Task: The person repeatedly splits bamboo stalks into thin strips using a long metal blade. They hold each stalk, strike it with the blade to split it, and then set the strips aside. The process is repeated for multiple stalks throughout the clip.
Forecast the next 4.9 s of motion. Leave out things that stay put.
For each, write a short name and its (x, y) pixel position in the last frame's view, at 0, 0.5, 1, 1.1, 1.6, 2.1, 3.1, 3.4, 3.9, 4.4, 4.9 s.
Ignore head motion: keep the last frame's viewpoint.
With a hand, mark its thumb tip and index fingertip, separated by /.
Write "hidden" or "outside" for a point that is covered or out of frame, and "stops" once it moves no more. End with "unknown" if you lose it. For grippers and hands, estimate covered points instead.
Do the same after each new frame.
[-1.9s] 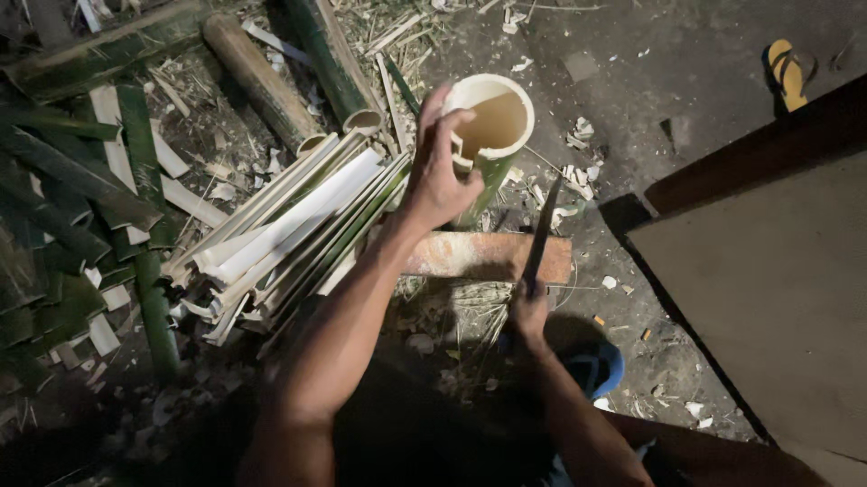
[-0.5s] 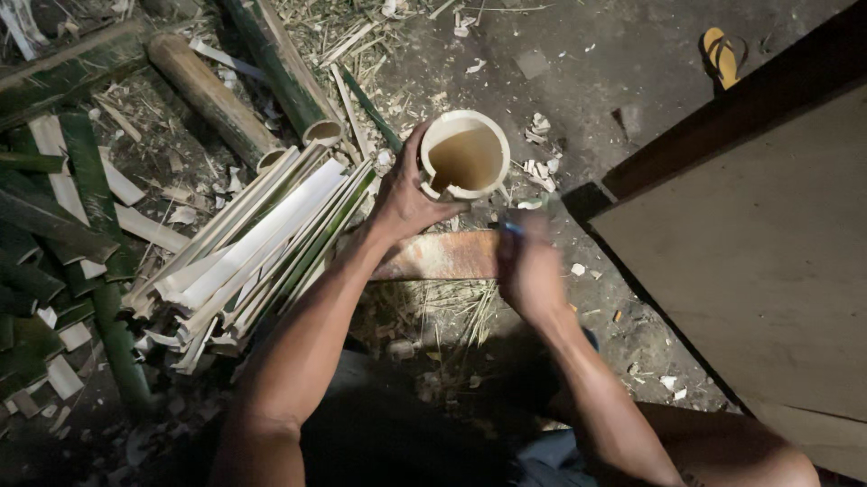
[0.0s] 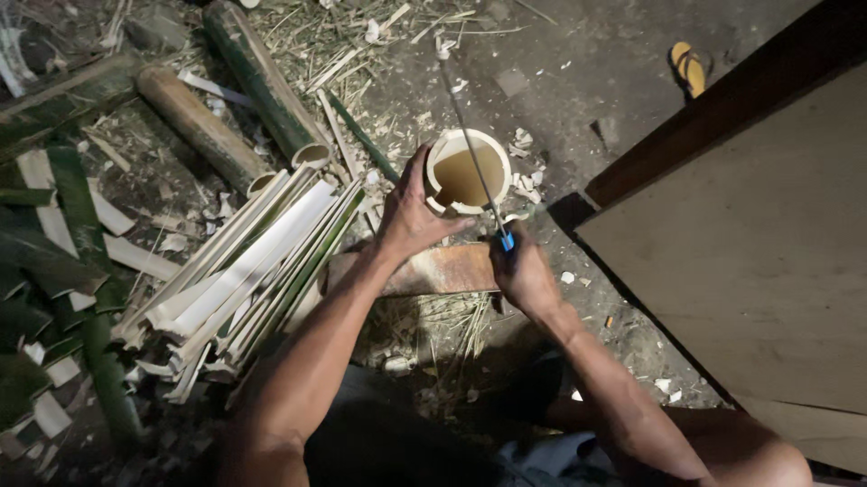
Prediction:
machete with blue handle: (480, 169) (457, 164) (461, 162) (459, 163) (529, 166) (443, 165) (455, 163) (486, 160) (454, 162) (463, 169) (483, 219)
green bamboo section: (465, 179) (452, 178) (444, 196) (444, 197) (439, 190) (449, 196) (445, 187) (439, 183) (449, 190) (443, 181) (442, 186)
left hand: (470, 225)/(426, 143) (445, 219)/(411, 138) (445, 223)/(420, 161) (435, 235)/(415, 162) (431, 234)/(409, 162) (442, 244)/(411, 155) (436, 230)/(413, 147) (441, 232)/(408, 146) (444, 234)/(401, 151) (459, 222)/(409, 149) (440, 226)/(407, 144)
right hand: (491, 243)/(499, 235) (469, 257)/(486, 253) (486, 279)/(494, 265) (491, 272)/(502, 252) (510, 274)/(522, 259) (480, 268)/(477, 254) (489, 275)/(500, 248) (502, 277)/(514, 255) (468, 267)/(473, 251) (484, 281)/(497, 258) (494, 269)/(500, 253)

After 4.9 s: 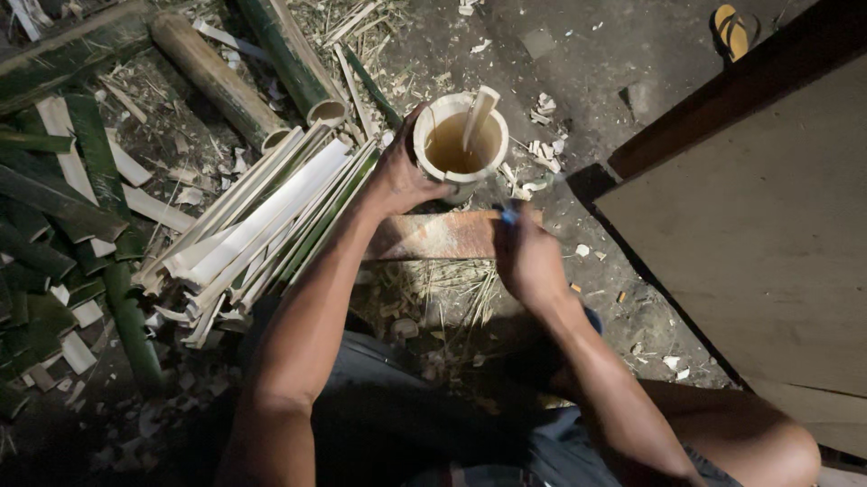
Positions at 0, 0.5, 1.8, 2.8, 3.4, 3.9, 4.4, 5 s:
machete with blue handle: (499, 183) (454, 127) (455, 104) (499, 124) (436, 99) (441, 92) (475, 93) (506, 228)
green bamboo section: (458, 149) (461, 146) (455, 135) (442, 144) (436, 127) (442, 121) (468, 103) (465, 131)
left hand: (455, 190)/(423, 103) (459, 193)/(423, 108) (450, 181)/(411, 101) (446, 192)/(404, 98) (455, 176)/(404, 93) (464, 170)/(417, 84) (482, 146)/(437, 65) (468, 171)/(419, 84)
right hand: (508, 234)/(515, 218) (498, 226)/(515, 206) (482, 220)/(490, 214) (515, 245)/(531, 221) (476, 199)/(485, 187) (473, 192)/(486, 177) (497, 168)/(506, 158) (490, 284)/(520, 270)

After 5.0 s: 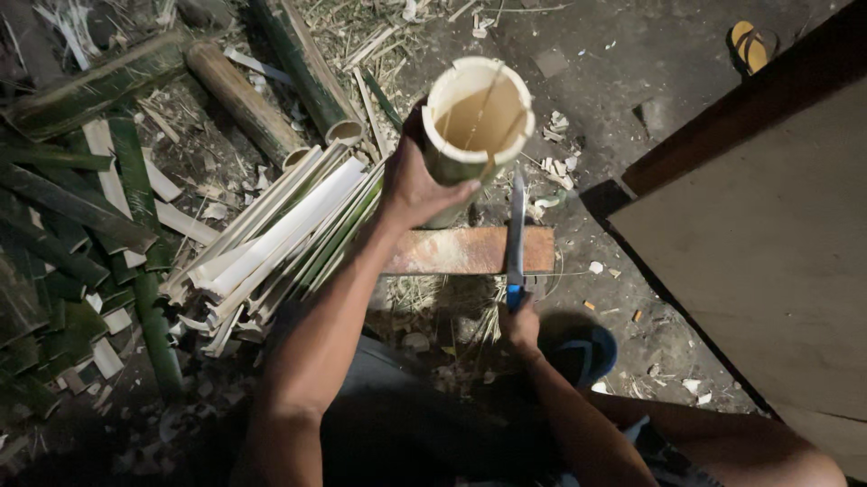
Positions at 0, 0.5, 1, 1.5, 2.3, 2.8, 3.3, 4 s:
machete with blue handle: (516, 243) (558, 407) stops
green bamboo section: (471, 149) (493, 198) (464, 220) (433, 202) (504, 236) (457, 228) (515, 233) (475, 262)
left hand: (475, 188)/(427, 105) (501, 228)/(455, 113) (504, 136)/(498, 134) (439, 88)/(440, 79) (522, 230)/(504, 221) (410, 211)/(395, 214) (555, 228)/(531, 212) (490, 184)/(492, 190)
right hand: (501, 300)/(532, 286) (490, 224)/(547, 164) (475, 213)/(491, 177) (606, 323)/(636, 323) (492, 250)/(528, 214) (617, 283)/(659, 265) (544, 253)/(584, 216) (627, 257)/(672, 243)

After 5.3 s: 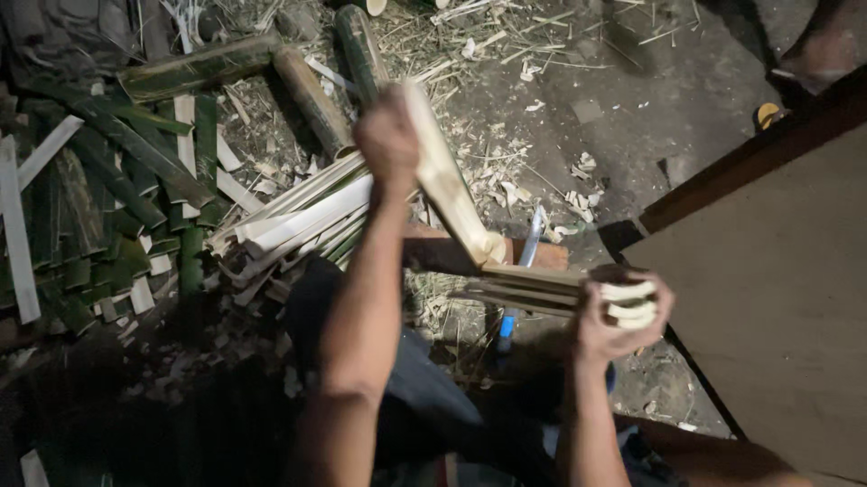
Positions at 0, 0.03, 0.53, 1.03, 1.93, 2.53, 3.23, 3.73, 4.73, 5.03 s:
green bamboo section: (494, 257) (494, 258) (533, 237) (595, 290) (513, 253) (557, 273) (438, 174) (334, 204) (331, 219) (331, 219)
tan bamboo section: (314, 103) (314, 103) (314, 103) (314, 103) (314, 103) (314, 103) (314, 103) (314, 103) (286, 83) (284, 57)
narrow yellow-green bamboo strip: hidden hidden hidden (401, 191) (463, 185) (414, 143) (439, 115) stops
left hand: (396, 90)/(409, 100) (374, 82)/(390, 91) (571, 207)/(578, 194) (327, 110)/(351, 137) (490, 122)/(490, 130) (382, 152)/(395, 159) (465, 238)/(456, 138) (328, 257)/(298, 203) (325, 153)/(326, 158) (273, 72)/(267, 72)
right hand: (623, 273)/(657, 272) (618, 277)/(659, 272) (530, 228)/(564, 209) (707, 273)/(737, 268) (514, 248)/(548, 217) (598, 271)/(635, 245) (519, 175)/(588, 145) (368, 201)/(392, 186) (352, 187)/(350, 184) (374, 144)/(350, 156)

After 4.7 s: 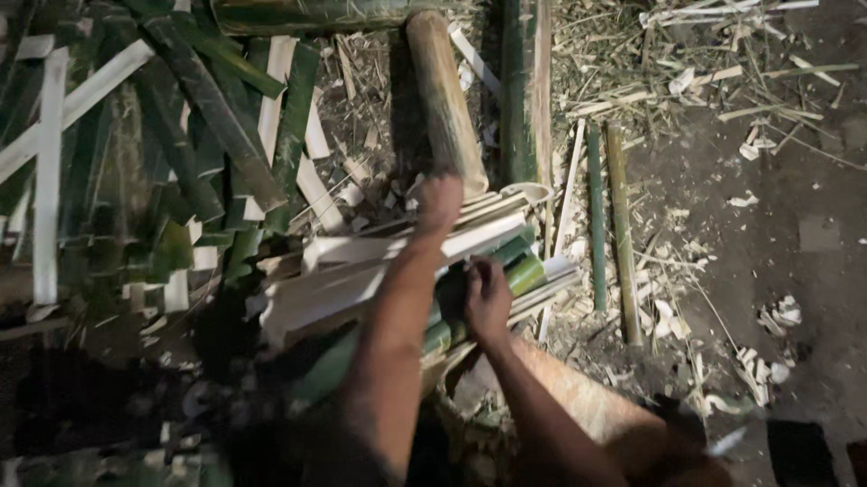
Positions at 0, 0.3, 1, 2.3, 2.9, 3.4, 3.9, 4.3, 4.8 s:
machete with blue handle: (718, 446) (718, 446) (718, 446) outside (866, 408) outside outside outside outside
tan bamboo section: (446, 103) (491, 162) outside outside outside outside outside outside outside
left hand: (451, 183)/(448, 186) (451, 133)/(440, 123) (770, 470)/(771, 370) (687, 459)/(732, 363) (745, 460)/(803, 365) outside/(774, 434) outside outside/(778, 446) outside
right hand: (476, 272)/(475, 263) (531, 238)/(490, 232) (628, 408)/(622, 395) outside outside outside outside outside outside

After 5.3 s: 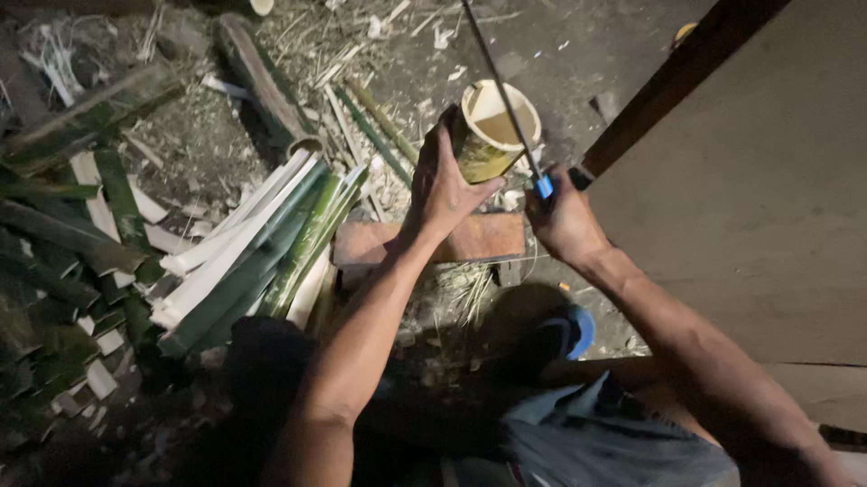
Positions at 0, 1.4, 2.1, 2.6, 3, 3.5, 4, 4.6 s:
machete with blue handle: (504, 97) (430, 116) (475, 104) (470, 101) (449, 124) (425, 122) (461, 130) (440, 138)
tan bamboo section: (493, 135) (429, 173) (462, 139) (469, 143) (430, 165) (431, 168) (452, 147) (440, 174)
left hand: (500, 186)/(442, 117) (436, 208)/(406, 117) (469, 189)/(411, 125) (481, 183)/(422, 126) (443, 207)/(405, 120) (433, 218)/(396, 129) (464, 193)/(414, 122) (452, 216)/(415, 134)
right hand: (522, 200)/(535, 185) (467, 228)/(478, 212) (485, 218)/(491, 213) (487, 221)/(490, 203) (487, 247)/(496, 233) (474, 234)/(485, 224) (496, 223)/(509, 198) (486, 261)/(495, 246)

